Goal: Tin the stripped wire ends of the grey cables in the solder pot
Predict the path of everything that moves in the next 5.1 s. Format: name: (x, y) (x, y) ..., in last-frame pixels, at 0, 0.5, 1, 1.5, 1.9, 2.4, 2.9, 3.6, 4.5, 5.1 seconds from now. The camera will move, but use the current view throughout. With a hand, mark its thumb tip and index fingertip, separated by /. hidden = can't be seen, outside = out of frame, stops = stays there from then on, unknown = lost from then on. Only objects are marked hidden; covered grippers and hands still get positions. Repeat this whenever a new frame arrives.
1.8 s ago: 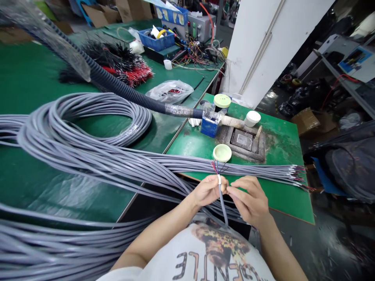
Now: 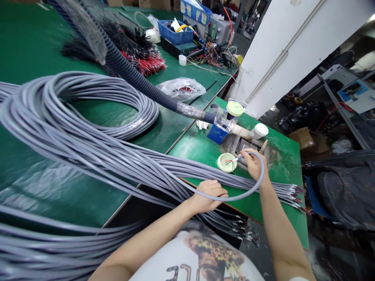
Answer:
grey cable with stripped wire ends: (253, 190) (246, 203) (263, 185) (254, 166) (245, 163) (246, 164) (250, 238) (242, 239) (236, 227) (236, 229)
left hand: (226, 197)/(228, 195) (226, 197)/(227, 194) (225, 196)/(227, 195) (225, 197)/(228, 195) (224, 197)/(227, 195) (225, 199)/(228, 197) (237, 194)/(239, 204) (239, 210)/(239, 224) (230, 192)/(227, 192) (230, 188)/(228, 186)
right hand: (244, 153)/(241, 153) (238, 157)/(235, 155) (263, 147)/(260, 146) (264, 144)/(261, 144) (263, 142)/(260, 143) (261, 143)/(258, 143) (247, 216)/(237, 211) (236, 222)/(226, 230) (232, 208)/(226, 216) (232, 209)/(226, 218)

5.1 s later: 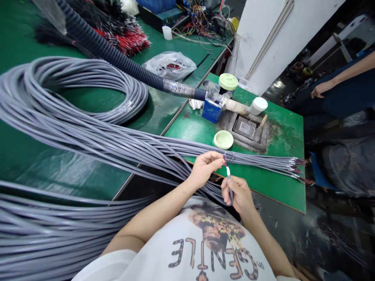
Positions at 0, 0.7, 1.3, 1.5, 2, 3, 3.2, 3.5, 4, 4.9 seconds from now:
grey cable with stripped wire ends: (231, 195) (235, 186) (247, 179) (256, 169) (251, 163) (261, 185) (263, 190) (264, 196) (254, 206) (250, 191)
left hand: (224, 160)/(223, 160) (225, 157)/(222, 160) (227, 154)/(226, 156) (222, 153)/(222, 154) (223, 156)/(223, 156) (222, 157)/(222, 157) (222, 157)/(223, 158) (226, 158)/(226, 159) (250, 169)/(247, 168) (248, 166)/(245, 169)
right hand: (227, 179)/(222, 188) (225, 162)/(226, 161) (245, 143)/(246, 147) (255, 130)/(258, 136) (250, 130)/(255, 133) (259, 144)/(252, 151) (261, 151)/(253, 161) (261, 160)/(251, 164) (251, 170)/(245, 183) (252, 165)/(249, 168)

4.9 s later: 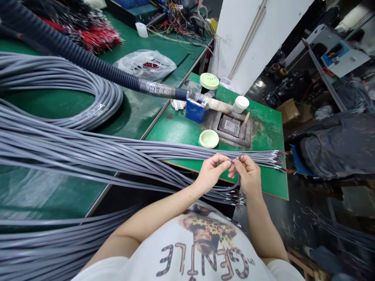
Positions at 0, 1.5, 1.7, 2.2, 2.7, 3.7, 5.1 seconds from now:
grey cable with stripped wire ends: (235, 186) (235, 193) (234, 193) (236, 189) (235, 191) (230, 196) (230, 164)
left hand: (232, 162)/(230, 165) (228, 168)/(226, 166) (229, 169)/(226, 169) (231, 166)/(229, 168) (230, 166)/(227, 168) (226, 165)/(225, 165) (191, 147)/(193, 146)
right hand: (236, 161)/(234, 164) (240, 169)/(236, 169) (239, 169)/(235, 169) (236, 165)/(233, 168) (234, 165)/(231, 169) (228, 167)/(228, 163) (235, 127)/(236, 129)

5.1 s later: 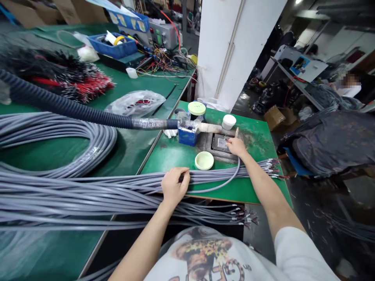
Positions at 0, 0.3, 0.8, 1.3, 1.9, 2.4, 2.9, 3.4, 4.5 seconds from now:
grey cable with stripped wire ends: (229, 180) (231, 179) (243, 195) (249, 204) (249, 207) (247, 206) (247, 206) (247, 206) (256, 215)
right hand: (227, 144)/(228, 145) (226, 144)/(227, 146) (237, 153)/(237, 167) (241, 171)/(240, 187) (238, 176)/(239, 190) (238, 175)/(240, 192) (238, 174)/(240, 192) (237, 176)/(241, 193) (250, 184)/(250, 201)

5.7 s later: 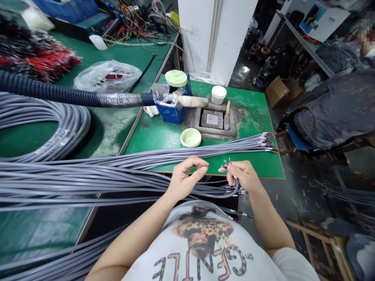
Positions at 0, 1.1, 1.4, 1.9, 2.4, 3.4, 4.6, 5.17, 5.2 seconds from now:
grey cable with stripped wire ends: (236, 190) (229, 184) (229, 187) (225, 190) (225, 179) (214, 168) (223, 155) (230, 162) (234, 162)
left hand: (206, 169)/(207, 166) (222, 176)/(224, 174) (208, 164)/(207, 158) (214, 164)/(214, 161) (212, 160)/(212, 160) (176, 153)/(177, 149) (179, 151)/(179, 145) stops
right hand: (228, 166)/(229, 183) (223, 163)/(219, 172) (224, 162)/(218, 167) (216, 165)/(217, 176) (218, 160)/(218, 161) (193, 133)/(194, 136) (219, 119)/(221, 122) (240, 130)/(241, 134) (246, 136)/(246, 138)

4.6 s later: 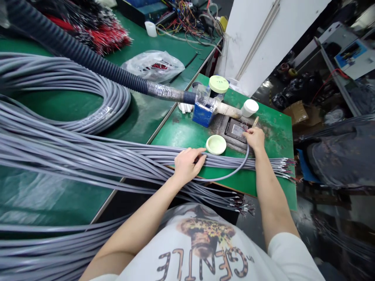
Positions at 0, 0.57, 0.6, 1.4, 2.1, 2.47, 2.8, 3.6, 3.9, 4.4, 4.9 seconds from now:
grey cable with stripped wire ends: (238, 169) (249, 181) (254, 183) hidden hidden hidden hidden hidden hidden hidden hidden
grey cable with stripped wire ends: hidden hidden hidden (227, 203) (248, 200) (237, 218) (238, 218) (238, 219) (238, 219) (239, 220) (239, 222)
left hand: (205, 157)/(206, 151) (206, 158)/(207, 153) (206, 159)/(207, 154) (245, 167)/(241, 165) (247, 189)/(243, 182) (247, 189)/(235, 189) (242, 178)/(235, 176) (242, 175)/(238, 177) (241, 176)/(238, 178) (246, 175)/(242, 174) (246, 179)/(240, 178)
right hand: (245, 133)/(245, 136) (269, 153)/(267, 156) (274, 161)/(272, 162) (231, 189)/(224, 189) (243, 196)/(234, 197) (234, 196)/(230, 205) (236, 193)/(229, 198) (240, 193)/(230, 200) (241, 191)/(232, 199) (241, 196)/(233, 203) (240, 200)/(232, 208)

